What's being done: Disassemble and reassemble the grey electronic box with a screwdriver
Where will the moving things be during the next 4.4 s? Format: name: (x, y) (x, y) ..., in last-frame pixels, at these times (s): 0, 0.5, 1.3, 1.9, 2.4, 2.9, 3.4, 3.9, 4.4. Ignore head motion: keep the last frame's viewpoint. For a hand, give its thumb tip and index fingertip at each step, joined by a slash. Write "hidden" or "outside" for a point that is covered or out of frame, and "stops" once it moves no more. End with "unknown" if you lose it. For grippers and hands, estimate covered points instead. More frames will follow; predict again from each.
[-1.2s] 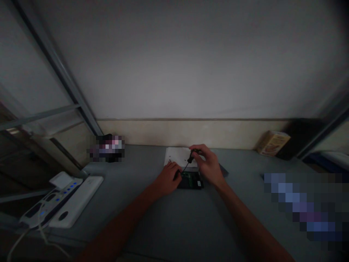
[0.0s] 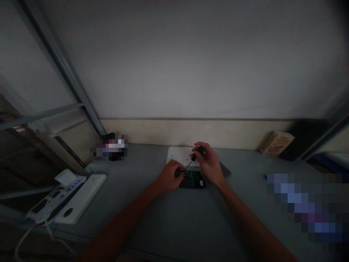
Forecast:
black and yellow screwdriver: (194, 156) (195, 157) (195, 157) (194, 156) (205, 152) (213, 164) (209, 175) (215, 187) (219, 172)
green circuit board: (195, 179) (195, 179) (195, 179) (195, 179) (195, 179) (195, 179) (195, 177) (197, 204) (197, 204)
grey box lid: (225, 171) (225, 171) (225, 171) (225, 171) (225, 171) (225, 171) (225, 171) (225, 171) (213, 172)
left hand: (182, 173)/(185, 170) (182, 174)/(185, 170) (182, 174)/(185, 170) (182, 174)/(185, 170) (182, 167)/(184, 168) (185, 159)/(184, 159) (185, 190)/(186, 167) (184, 187)/(185, 165) (183, 186)/(185, 165)
right hand: (195, 151)/(196, 145) (195, 152)/(196, 146) (196, 152)/(196, 146) (195, 152)/(196, 147) (209, 145)/(211, 138) (204, 170)/(207, 168) (210, 187)/(207, 177) (216, 206)/(209, 191) (221, 181)/(216, 171)

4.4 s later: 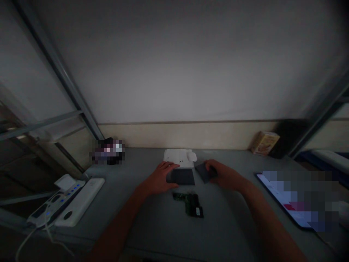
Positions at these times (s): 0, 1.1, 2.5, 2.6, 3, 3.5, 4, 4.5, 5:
black and yellow screwdriver: (212, 172) (209, 173) (196, 195) (195, 197) (193, 196) (198, 176) (195, 178) (195, 177) (199, 165)
green circuit board: (191, 204) (191, 204) (189, 202) (188, 202) (187, 200) (185, 173) (183, 176) (182, 176) (185, 177)
right hand: (213, 181)/(209, 171) (206, 180)/(202, 170) (199, 221)/(191, 197) (199, 225)/(190, 199) (198, 215)/(189, 197) (194, 183)/(193, 175) (190, 186)/(190, 178) (189, 183)/(191, 178) (194, 167)/(193, 159)

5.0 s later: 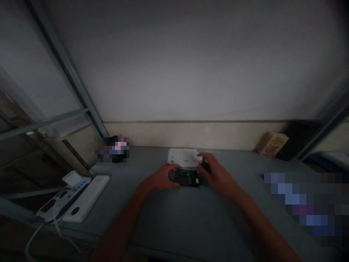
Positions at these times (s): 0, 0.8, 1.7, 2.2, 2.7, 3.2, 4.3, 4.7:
black and yellow screwdriver: (206, 166) (202, 154) (196, 155) (196, 156) (196, 157) (202, 157) (202, 160) (202, 161)
left hand: (180, 189)/(181, 169) (182, 186)/(181, 168) (177, 167)/(178, 164) (177, 166)/(177, 166) (178, 166)/(179, 166) (190, 180)/(189, 165) (194, 189)/(195, 171) (195, 189)/(194, 170)
right hand: (200, 168)/(199, 159) (205, 152)/(207, 148) (202, 153)/(204, 149) (203, 153)/(204, 149) (202, 154)/(202, 148) (206, 152)/(206, 144) (201, 156)/(201, 150) (201, 156)/(201, 150)

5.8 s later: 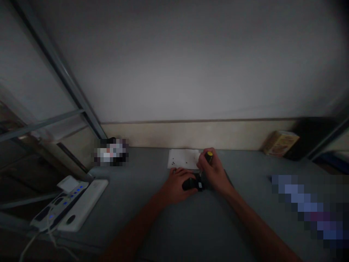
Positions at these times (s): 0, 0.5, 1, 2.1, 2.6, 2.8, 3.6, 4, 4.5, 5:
black and yellow screwdriver: (208, 159) (209, 162) (208, 162) (205, 162) (204, 163) (208, 163) (205, 164) (202, 164) (204, 164) (208, 163)
left hand: (198, 192)/(197, 181) (198, 192)/(197, 182) (198, 192)/(196, 183) (198, 192)/(197, 183) (198, 192)/(197, 182) (198, 192)/(196, 181) (201, 194)/(200, 177) (202, 193)/(200, 175) stops
right hand: (202, 155)/(203, 155) (207, 153)/(207, 155) (206, 152)/(204, 155) (211, 149)/(203, 153) (212, 149)/(207, 153) (210, 152)/(210, 155) (207, 154)/(206, 157) (207, 153)/(204, 156) (204, 154)/(205, 157) (208, 151)/(207, 154)

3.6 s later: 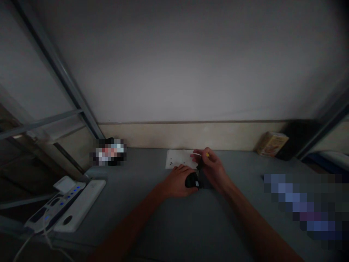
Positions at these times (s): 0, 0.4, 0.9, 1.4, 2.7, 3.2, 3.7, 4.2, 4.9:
black and yellow screwdriver: (202, 163) (199, 163) (200, 163) (204, 161) (205, 160) (201, 159) (198, 162) (204, 162) (209, 157)
right hand: (203, 153)/(203, 156) (203, 152)/(201, 155) (201, 153)/(202, 156) (205, 150)/(203, 154) (209, 148)/(202, 151) (206, 150)/(198, 151) (203, 151)/(199, 155) (200, 153)/(204, 156) (213, 147)/(209, 154)

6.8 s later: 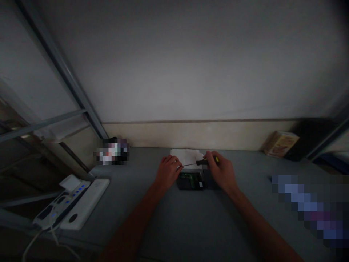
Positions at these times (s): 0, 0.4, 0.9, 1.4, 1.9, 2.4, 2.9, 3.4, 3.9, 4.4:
black and yellow screwdriver: (203, 162) (203, 163) (202, 164) (199, 162) (197, 162) (186, 159) (190, 161) stops
left hand: (182, 167)/(182, 167) (182, 169)/(181, 168) (184, 170)/(182, 169) (181, 166)/(181, 168) (182, 173)/(185, 175) (183, 173)/(184, 176) (182, 173)/(185, 175) (183, 173)/(184, 175) (182, 172)/(185, 176) (181, 171)/(181, 174)
right hand: (207, 152)/(204, 159) (208, 152)/(205, 159) (205, 154)/(204, 157) (201, 156)/(203, 154) (198, 158)/(198, 154) (181, 153)/(184, 153) (187, 151)/(190, 153) (192, 148)/(189, 152) (192, 147)/(188, 152) (194, 147)/(187, 150)

